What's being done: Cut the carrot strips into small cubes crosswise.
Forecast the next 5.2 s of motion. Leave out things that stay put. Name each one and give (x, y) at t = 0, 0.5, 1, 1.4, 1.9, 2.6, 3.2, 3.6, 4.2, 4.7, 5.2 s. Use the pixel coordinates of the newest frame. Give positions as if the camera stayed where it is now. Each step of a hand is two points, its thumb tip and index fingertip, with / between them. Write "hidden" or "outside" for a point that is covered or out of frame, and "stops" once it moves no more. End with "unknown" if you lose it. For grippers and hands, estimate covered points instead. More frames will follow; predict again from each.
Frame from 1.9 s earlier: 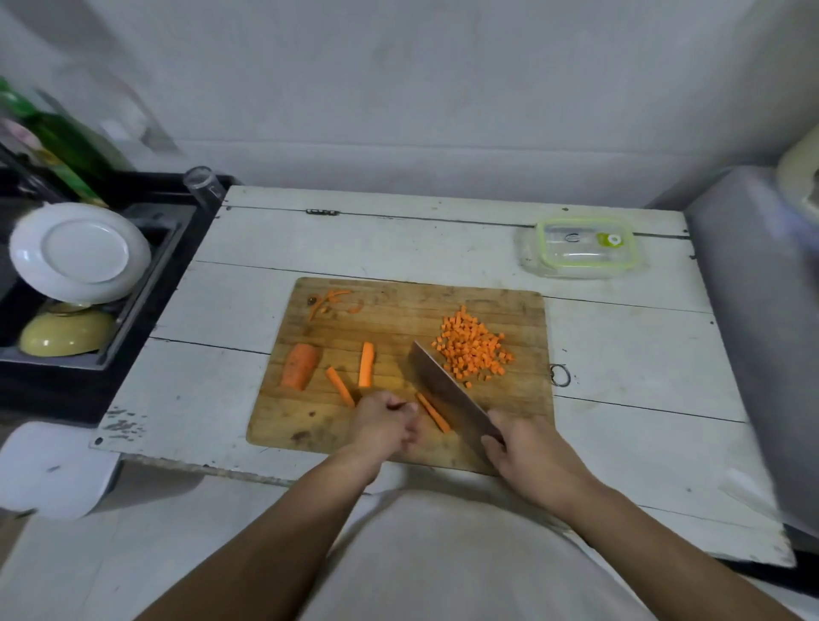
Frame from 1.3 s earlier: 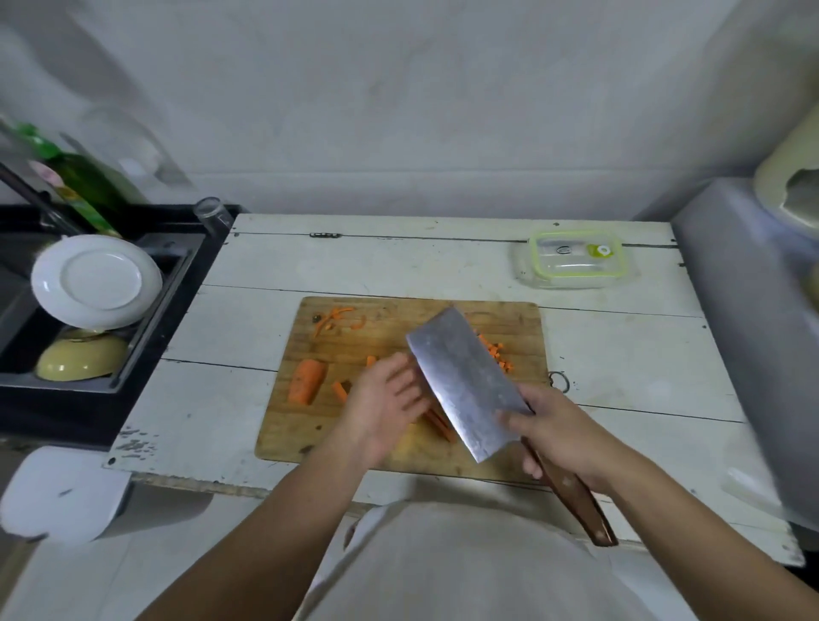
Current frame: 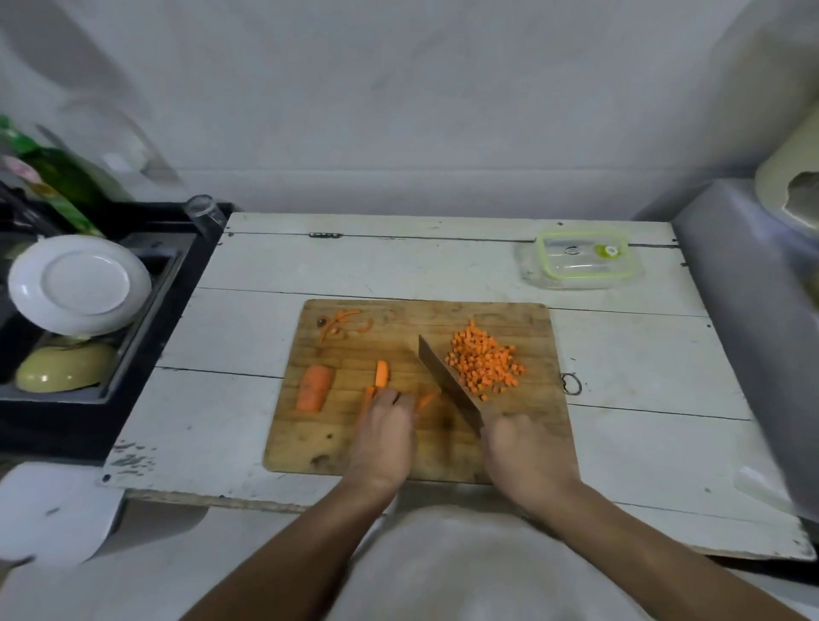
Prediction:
cleaver with wooden handle: (454, 387) (465, 402) (459, 407) (453, 394) (451, 382) (447, 396) (447, 396) (432, 381) (429, 395) (458, 406) (441, 386)
left hand: (406, 411)/(416, 399) (414, 423)/(430, 400) (414, 423)/(425, 404) (414, 418)/(426, 396) (403, 427)/(428, 393) (406, 423)/(425, 386) (404, 437)/(423, 401) (408, 443)/(419, 411) (408, 446)/(420, 419) (414, 437)/(431, 418) (420, 443)/(432, 416)
right hand: (495, 433)/(484, 421) (506, 448)/(499, 436) (508, 462)/(494, 448) (491, 443)/(487, 436) (486, 434)/(480, 428) (483, 450)/(478, 441) (483, 449)/(481, 444) (471, 434)/(465, 430) (468, 447)/(461, 439) (492, 448)/(493, 445) (476, 428)/(474, 423)

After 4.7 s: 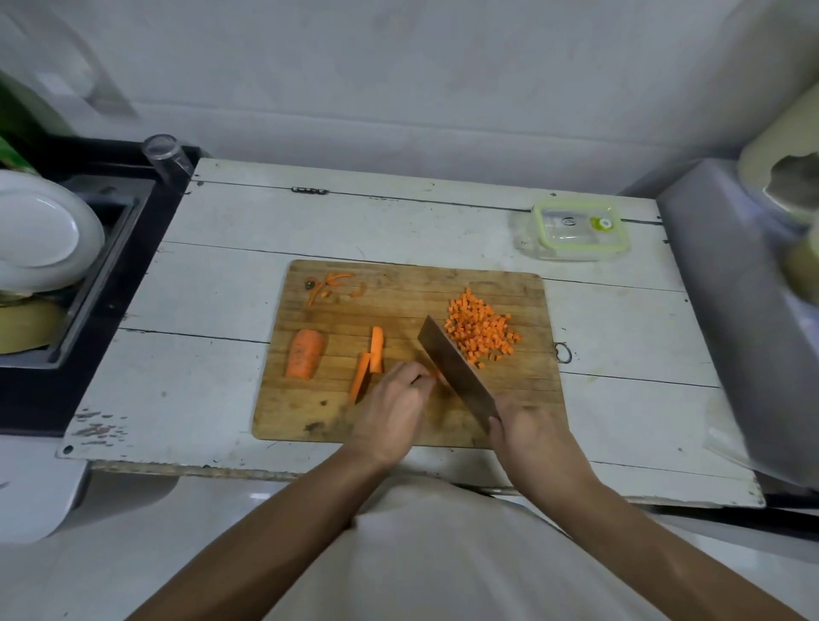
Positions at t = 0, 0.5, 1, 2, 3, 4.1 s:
cleaver with wooden handle: (461, 373) (444, 352) (450, 381) (445, 363) (448, 382) (454, 387)
thin carrot strips: (435, 375) (433, 374) (427, 378) (426, 382) (422, 388) hidden
left hand: (411, 403)/(429, 385) (417, 410)/(431, 383) (414, 413)/(422, 380) (420, 419)/(421, 384) (412, 424)/(416, 397) (369, 403)/(380, 375)
right hand: (495, 413)/(495, 411) (479, 395)/(476, 390) (494, 433)/(484, 423) (471, 406)/(474, 401) (478, 424)/(480, 421) (490, 425)/(486, 419)

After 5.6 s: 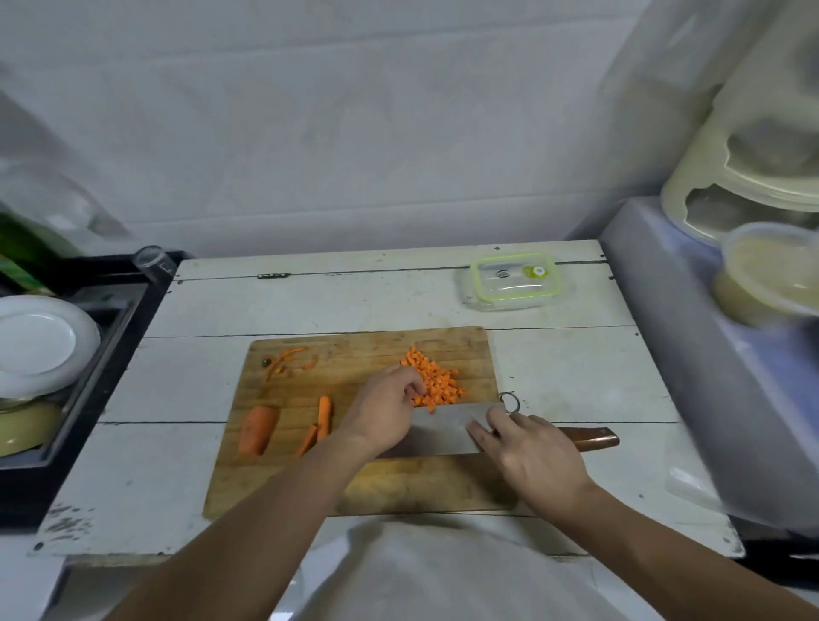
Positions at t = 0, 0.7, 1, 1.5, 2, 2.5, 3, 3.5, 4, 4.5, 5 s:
cleaver with wooden handle: (450, 430) (471, 386) (484, 396) (435, 411) (367, 415) (366, 432) (359, 444) (350, 441) (347, 436) (375, 431) (422, 423)
carrot stick: (324, 417) (324, 417) (324, 417) (317, 413) (337, 431) (351, 446) (342, 439) (340, 436) (338, 440) (342, 441) (354, 440)
pile of diced carrot: (434, 380) (426, 392) (429, 391) (388, 391) stops
left hand: (397, 393)/(423, 396) (403, 441)/(421, 376) (400, 434)/(393, 372) (306, 422)/(299, 416) (332, 438)/(339, 455) (344, 447)/(351, 458) (348, 444)/(352, 452) (343, 447)/(356, 449) (349, 445)/(356, 460) (296, 406)/(299, 397) (356, 441)/(364, 428)
right hand: (509, 444)/(482, 422) (500, 413)/(495, 425) (508, 426)/(504, 428) (464, 445)/(461, 451) (394, 453)/(398, 459) (391, 460)/(397, 461) (416, 510)/(402, 488) (414, 521)/(391, 486) (388, 473)/(382, 464) (404, 459)/(396, 469) (449, 454)/(441, 463)

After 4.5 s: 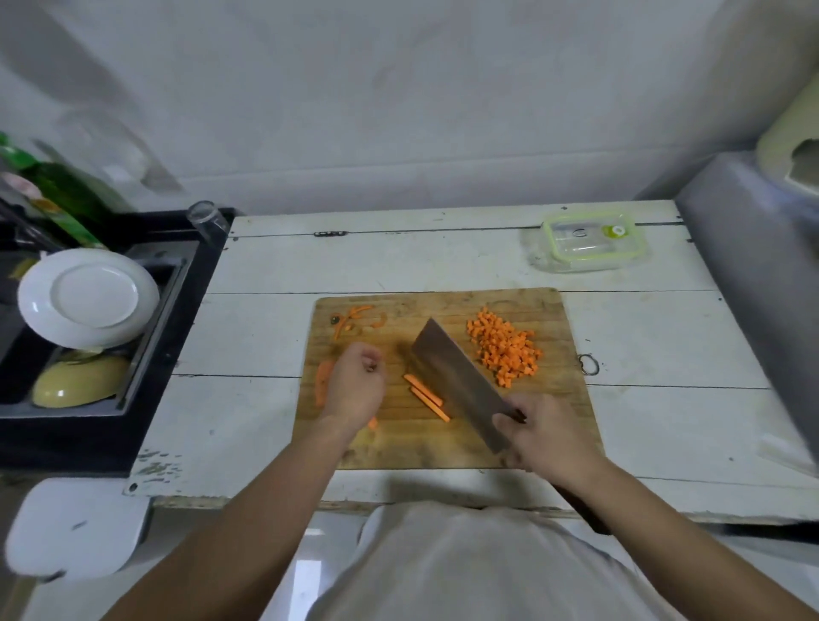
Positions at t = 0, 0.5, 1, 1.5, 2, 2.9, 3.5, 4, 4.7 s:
cleaver with wooden handle: (467, 387) (516, 380) (466, 387) (469, 381) (470, 401) (455, 398) (469, 404) (461, 383) (492, 361)
left hand: (379, 362)/(381, 353) (437, 398)/(442, 385) (434, 410)/(433, 405) (434, 411)/(433, 412) (433, 411)/(432, 418) (424, 419)/(431, 407) (421, 429)/(430, 417) (428, 421)/(436, 414) (412, 431)/(430, 415)
right hand: (498, 414)/(492, 424) (545, 411)/(539, 420) (497, 417)/(495, 423) (508, 416)/(509, 420) (516, 440)/(513, 437) (512, 455)/(496, 435) (510, 443)/(509, 443) (501, 427)/(500, 427) (522, 394)/(525, 392)

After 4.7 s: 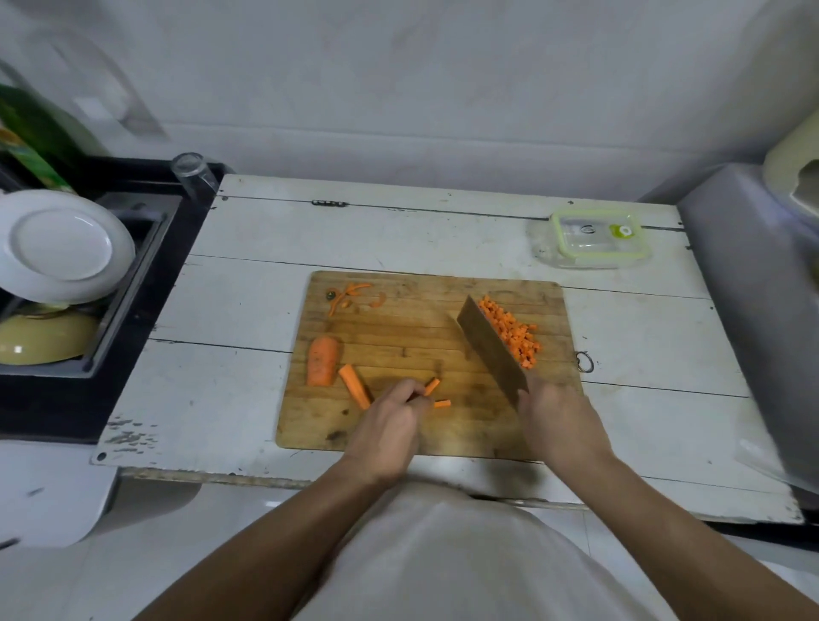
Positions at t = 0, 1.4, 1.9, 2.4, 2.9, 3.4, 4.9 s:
cleaver with wooden handle: (495, 351) (473, 394) (468, 389) (455, 370) (457, 393) stops
left hand: (407, 416)/(426, 400) (431, 396)/(434, 404) (434, 401)/(439, 398) (435, 405)/(440, 386) (425, 391)/(424, 399) (424, 389)/(423, 392) (417, 401)/(425, 404)
right hand: (524, 386)/(525, 384) (526, 449)/(515, 439) (516, 443)/(509, 436) (488, 410)/(490, 409) (502, 448)/(494, 436) (507, 448)/(498, 436) (500, 448)/(495, 441)

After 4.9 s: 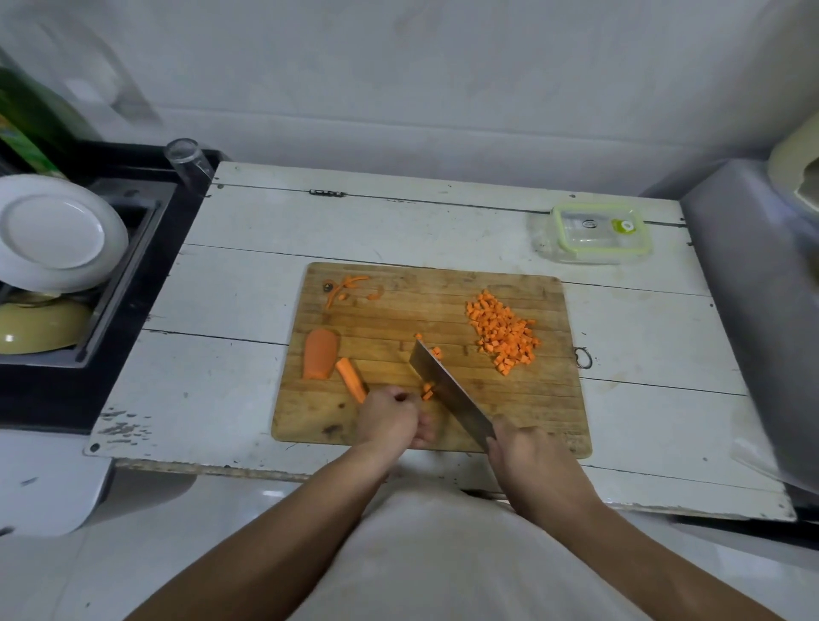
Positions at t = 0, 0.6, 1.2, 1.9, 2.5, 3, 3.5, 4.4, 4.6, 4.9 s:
cleaver with wooden handle: (454, 394) (460, 391) (453, 396) (452, 373) (432, 363) (481, 342) (539, 383) (501, 375) (488, 351) (476, 360)
carrot stick: (351, 379) (351, 379) (351, 379) (351, 379) (351, 379) (351, 379) (351, 379) (361, 382) (380, 371) (413, 376)
left hand: (414, 396)/(422, 399) (419, 385)/(421, 397) (422, 388)/(423, 396) (424, 391)/(421, 397) (369, 393)/(378, 396) (377, 357)/(390, 353) (485, 361)/(503, 352) (352, 399)/(359, 411) (375, 379)/(386, 392) (407, 365)/(404, 380)
right hand: (497, 444)/(492, 437) (494, 427)/(499, 429) (497, 441)/(492, 437) (480, 410)/(483, 412) (475, 408)/(465, 403) (516, 390)/(511, 390) (576, 419)/(561, 386) (566, 425)/(532, 397) (525, 403)/(520, 409) (501, 404)/(495, 415)

